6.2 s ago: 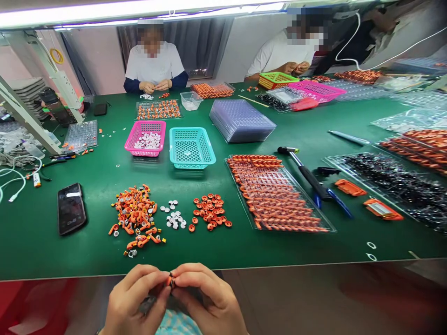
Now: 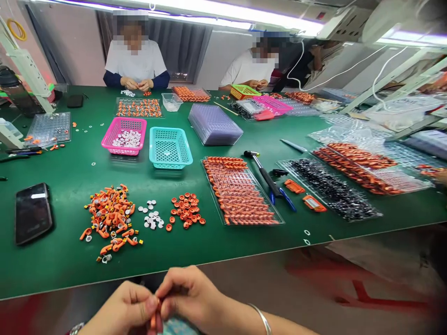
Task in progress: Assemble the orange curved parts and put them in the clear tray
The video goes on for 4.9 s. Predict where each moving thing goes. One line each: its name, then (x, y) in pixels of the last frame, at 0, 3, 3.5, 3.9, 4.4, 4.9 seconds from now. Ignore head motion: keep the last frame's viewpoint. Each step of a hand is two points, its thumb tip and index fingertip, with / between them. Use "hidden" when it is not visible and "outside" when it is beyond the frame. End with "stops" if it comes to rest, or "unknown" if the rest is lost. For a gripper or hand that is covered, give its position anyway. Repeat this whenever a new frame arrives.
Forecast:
right hand: (155, 314)/(158, 313) (219, 154)/(219, 151) (216, 157)/(217, 152) (197, 149)/(198, 145) (126, 164)/(122, 167) unknown

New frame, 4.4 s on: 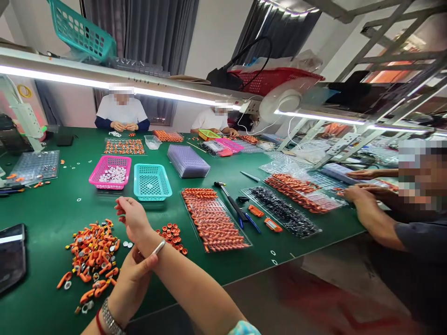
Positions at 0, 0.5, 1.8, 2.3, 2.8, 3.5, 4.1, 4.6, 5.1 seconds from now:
orange curved part with yellow tab: hidden hidden hidden hidden (135, 311) (133, 312) (137, 317) (142, 320) (144, 328)
left hand: (155, 252)/(156, 240) (122, 236)/(137, 227) (126, 251)/(135, 242) (101, 272)/(97, 252) (129, 313)/(132, 298) outside/(127, 314) (130, 320)/(127, 326) (131, 330)/outside (133, 326)/outside

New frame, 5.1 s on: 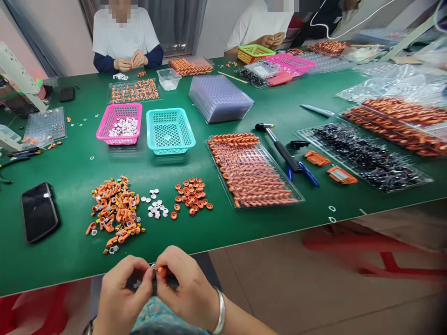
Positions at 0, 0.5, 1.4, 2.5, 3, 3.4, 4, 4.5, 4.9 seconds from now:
orange curved part with yellow tab: (161, 271) (166, 269) (161, 275) (158, 283) (174, 302) (178, 304) (185, 303) (196, 257) (202, 252)
left hand: (150, 269)/(152, 279) (155, 277)/(155, 272) (153, 276)/(149, 277) (157, 281)/(155, 283) (164, 300)/(156, 303) (166, 306)/(162, 310) (149, 293)/(165, 303) (146, 218)/(154, 217) (152, 217)/(159, 219)
right hand: (161, 271)/(159, 279) (162, 274)/(159, 276) (164, 281)/(145, 281) (164, 282)/(156, 293) (173, 300)/(166, 309) (175, 306)/(171, 315) (180, 300)/(174, 309) (191, 253)/(191, 261) (196, 249)/(196, 257)

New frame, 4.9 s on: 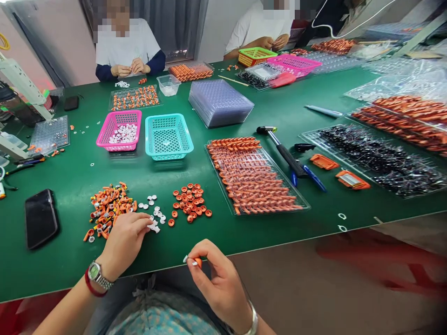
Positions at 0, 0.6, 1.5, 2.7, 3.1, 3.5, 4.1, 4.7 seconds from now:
orange curved part with yellow tab: (197, 262) (186, 256) (169, 254) (169, 287) (171, 273) stops
small white disc: (152, 223) (153, 229) (152, 234) (151, 266) (154, 270) (155, 275) (156, 276) (158, 280)
left hand: (150, 224)/(156, 226) (158, 231)/(160, 231) (148, 236)/(152, 235) (149, 267)/(155, 265) (155, 273)/(157, 270) (156, 276)/(160, 274) (154, 279)/(156, 269) (156, 286)/(152, 278)
right hand: (191, 259)/(191, 268) (183, 254)/(181, 260) (163, 255)/(162, 259) (168, 290)/(162, 296) (165, 274)/(167, 281) (159, 276)/(165, 281) (160, 276)/(165, 282) (158, 281)/(163, 284)

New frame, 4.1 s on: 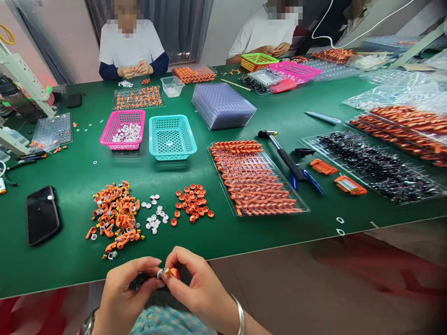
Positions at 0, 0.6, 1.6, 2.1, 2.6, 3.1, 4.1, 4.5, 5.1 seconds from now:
orange curved part with yellow tab: (174, 273) (176, 274) (196, 258) (201, 252) (196, 254) (181, 269) (180, 274) (178, 267) (178, 267)
small white disc: (160, 274) (162, 278) (183, 258) (190, 251) (184, 254) (166, 267) hidden hidden hidden
round orange cap: hidden hidden hidden hidden (172, 240) (162, 270) (165, 274) (167, 277) hidden
left hand: (158, 277)/(160, 267) (160, 284)/(157, 275) (167, 241)/(170, 241) (173, 218)/(175, 223) (169, 239)/(175, 236) (163, 271)/(170, 266) (164, 274)/(170, 273) (168, 277)/(175, 275) (173, 279)/(175, 273)
right hand: (164, 274)/(169, 280) (163, 278)/(167, 282) (187, 256)/(189, 265) (193, 249)/(194, 257) (188, 253)/(191, 260) (173, 267)/(175, 275) (173, 273)/(175, 279) (167, 279)/(170, 275) (167, 275)/(174, 277)

